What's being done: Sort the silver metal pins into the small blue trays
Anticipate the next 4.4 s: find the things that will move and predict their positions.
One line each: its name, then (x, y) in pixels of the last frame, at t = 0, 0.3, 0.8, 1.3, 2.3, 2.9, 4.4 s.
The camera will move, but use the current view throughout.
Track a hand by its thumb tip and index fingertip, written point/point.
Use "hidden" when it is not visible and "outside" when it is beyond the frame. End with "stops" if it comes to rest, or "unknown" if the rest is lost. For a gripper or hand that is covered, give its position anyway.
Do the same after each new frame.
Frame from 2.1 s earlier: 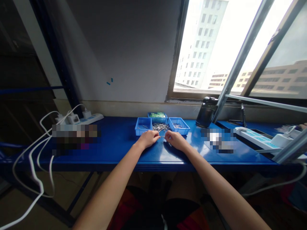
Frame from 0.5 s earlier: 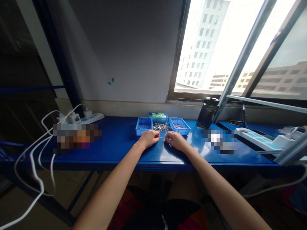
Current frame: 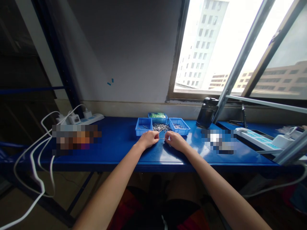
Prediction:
silver metal pin: (166, 137) (165, 137) (165, 134) (164, 134) (163, 135) (172, 128) hidden
right hand: (167, 140)/(166, 139) (166, 139)/(166, 139) (166, 135)/(167, 139) (166, 135)/(168, 140) (166, 140)/(164, 140) (173, 132)/(173, 124) (164, 139)/(162, 136)

